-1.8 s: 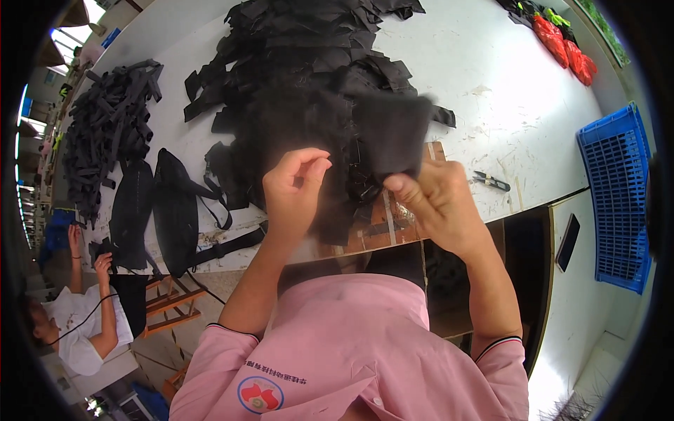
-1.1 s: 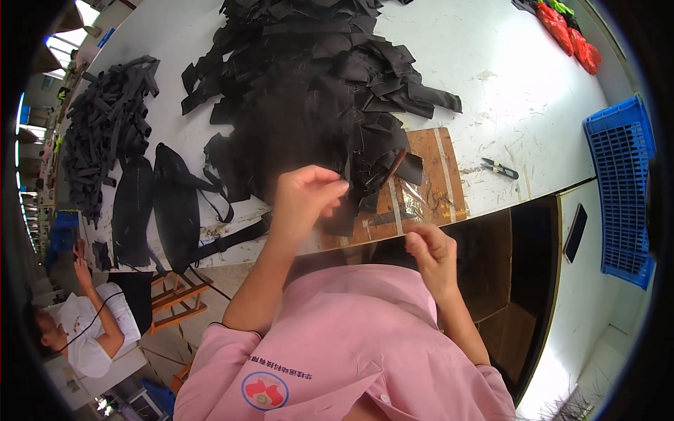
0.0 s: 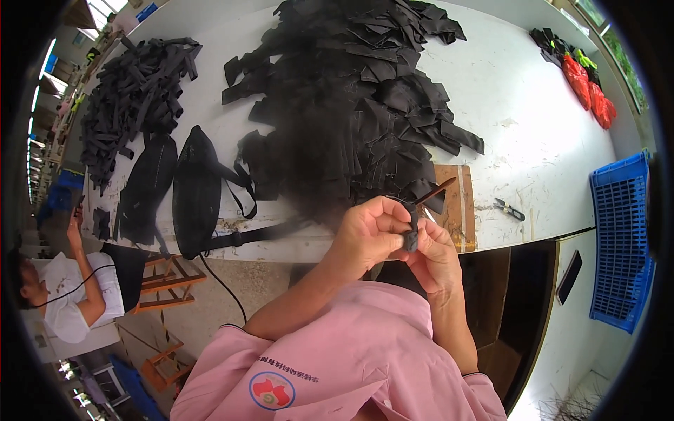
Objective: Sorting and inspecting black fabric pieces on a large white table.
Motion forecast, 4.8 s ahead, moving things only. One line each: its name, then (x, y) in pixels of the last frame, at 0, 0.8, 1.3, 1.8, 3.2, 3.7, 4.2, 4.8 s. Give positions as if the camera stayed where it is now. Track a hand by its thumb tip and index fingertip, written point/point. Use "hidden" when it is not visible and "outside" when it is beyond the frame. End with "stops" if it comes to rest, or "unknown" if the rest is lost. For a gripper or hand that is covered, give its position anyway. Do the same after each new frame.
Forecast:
black fabric piece: (411, 232) (442, 235) (440, 169) (425, 203) (439, 198) (438, 202) (422, 190) (553, 160)
left hand: (398, 241)/(406, 221) (426, 209)/(435, 168) (413, 165)/(437, 146) (411, 204)/(413, 180) (446, 211)/(444, 200) (440, 183)/(448, 182) (402, 170)/(414, 166) (366, 240)/(375, 220)
right hand: (420, 231)/(415, 234) (467, 192)/(460, 211) (447, 159)/(443, 178) (428, 185)/(425, 197) (418, 206)/(416, 203) (413, 210)/(426, 208) (407, 207)/(427, 212) (512, 180)/(482, 210)

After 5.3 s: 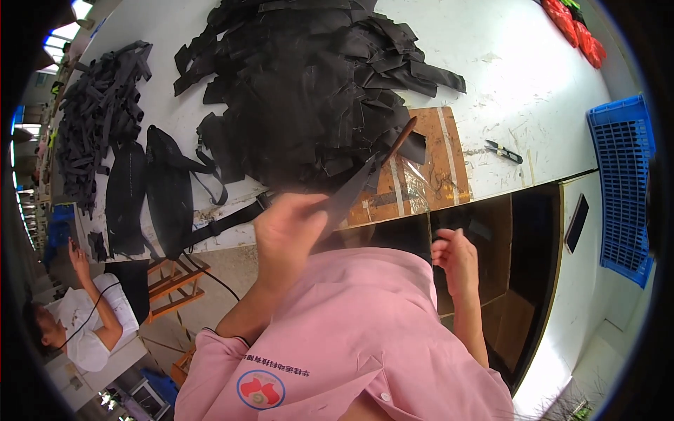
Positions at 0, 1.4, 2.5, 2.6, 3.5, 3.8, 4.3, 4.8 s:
black fabric piece: (345, 200) (343, 211) (409, 203) (410, 194) (393, 147) (399, 141) (388, 140) (410, 143)
left hand: (322, 214)/(323, 203) (361, 213)/(361, 207) (378, 235)/(376, 196) (379, 216)/(376, 192) (368, 142)/(378, 125) (380, 137)/(379, 104) (403, 144)/(399, 132) (427, 154)/(422, 129)
right hand: (459, 237)/(440, 236) (366, 218)/(375, 201) (407, 204)/(398, 212) (410, 195)/(404, 208) (401, 138)/(397, 158) (398, 136)/(394, 153) (383, 163)/(402, 162) (390, 165)/(393, 160)

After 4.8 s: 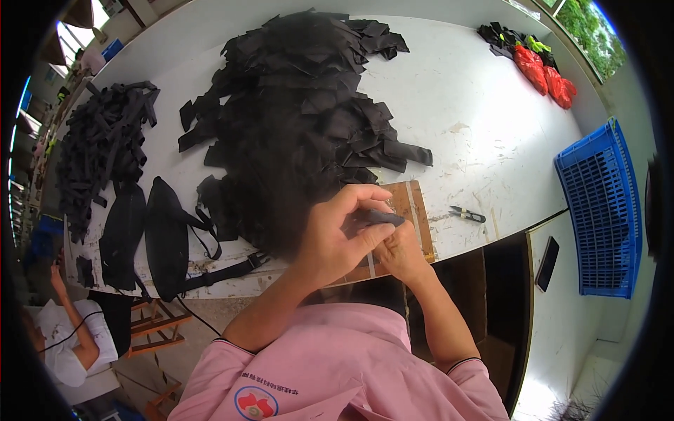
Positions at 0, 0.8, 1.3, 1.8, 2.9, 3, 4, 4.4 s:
black fabric piece: (379, 218) (409, 182) (473, 301) hidden hidden hidden hidden hidden
left hand: (389, 229)/(386, 210) (292, 274)/(291, 242) outside (280, 265)/(281, 262) (275, 301)/(277, 285) (274, 301)/(278, 285) (325, 196)/(322, 173) (387, 155)/(374, 119)
right hand: (364, 235)/(367, 230) (387, 220)/(388, 235) (459, 306)/(447, 314) (410, 316)/(409, 318) (406, 259)/(406, 264) (410, 261)/(410, 267) unknown

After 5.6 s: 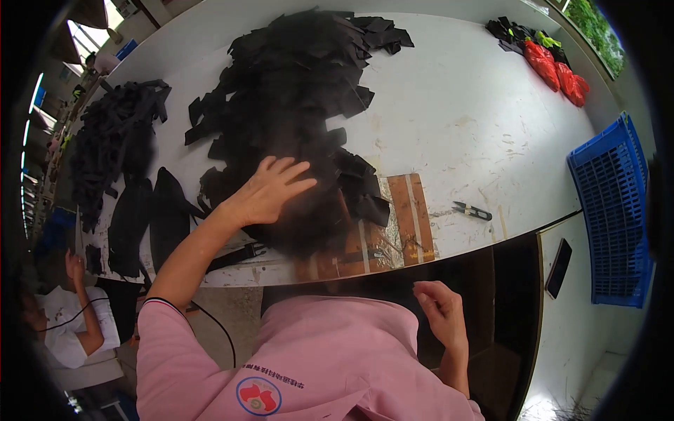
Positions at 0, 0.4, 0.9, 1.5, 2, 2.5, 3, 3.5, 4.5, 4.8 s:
black fabric piece: hidden (304, 177) (291, 232) (349, 253) (348, 243) (338, 235) (331, 249) (340, 289) (359, 191) (345, 197)
left hand: (280, 196)/(311, 182) (289, 188)/(282, 176) (276, 219)/(273, 212) (325, 259)/(324, 253) (337, 256)/(336, 256) (332, 251)/(332, 246) (328, 250)/(326, 234) (337, 295)/(348, 261) (320, 187)/(338, 159) (322, 193)/(332, 174)
right hand: (424, 299)/(423, 294) outside (358, 279)/(351, 260) (343, 261)/(350, 255) (346, 266)/(351, 254) (347, 255)/(346, 245) (345, 248)/(342, 255) (356, 250)/(353, 261) (352, 168)/(353, 189) (349, 178)/(352, 201)

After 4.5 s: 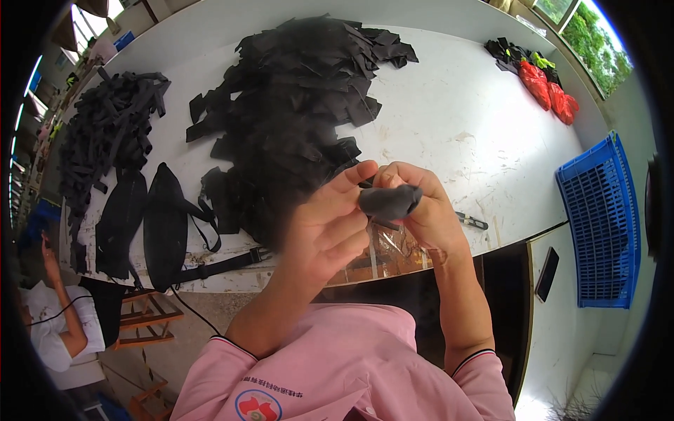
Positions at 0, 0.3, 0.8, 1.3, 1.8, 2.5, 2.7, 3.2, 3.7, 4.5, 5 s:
black fabric piece: (389, 202) (368, 206) (370, 215) (378, 214) (363, 207) (386, 213) (389, 214) (358, 217) (363, 215) (446, 298) hidden
left hand: (351, 196)/(370, 170) (344, 202)/(355, 183) (360, 219)/(363, 201) (367, 215)/(367, 198) (380, 219)/(379, 209) (391, 219)/(389, 205) (387, 214)/(385, 205) (330, 199)/(344, 192) (356, 196)/(360, 191) (344, 156)/(336, 136) (257, 128)/(264, 124)
right hand: (384, 180)/(381, 200) (375, 189)/(374, 210) (379, 196)/(381, 220) (381, 201)/(377, 214) (367, 227)/(381, 225) (368, 230)/(370, 226) (364, 233)/(366, 229) (357, 231)/(380, 233) (362, 228)/(382, 233) (436, 307)/(432, 316) (385, 280)/(385, 275)

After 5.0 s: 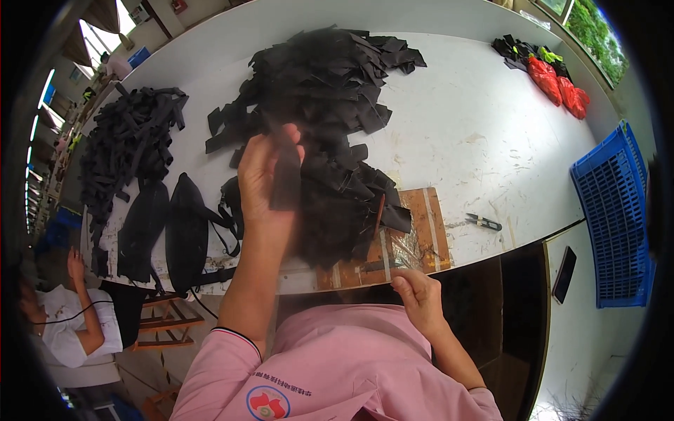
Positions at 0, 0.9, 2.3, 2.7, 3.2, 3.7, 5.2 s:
black fabric piece: (284, 168) (387, 262) (367, 257) (365, 250) (369, 249) (370, 259) (359, 213)
left hand: (266, 139)/(273, 135) (367, 282)/(367, 262) (363, 259)/(362, 258) (359, 269)/(352, 254) (358, 274)/(354, 247) (367, 254)/(366, 247) (351, 221)/(349, 217)
right hand: (396, 281)/(396, 276) (381, 258)/(380, 251) (366, 273)/(374, 255) (377, 264)/(378, 256) (376, 259)/(376, 268) (381, 256)/(387, 256) (372, 229)/(394, 223)

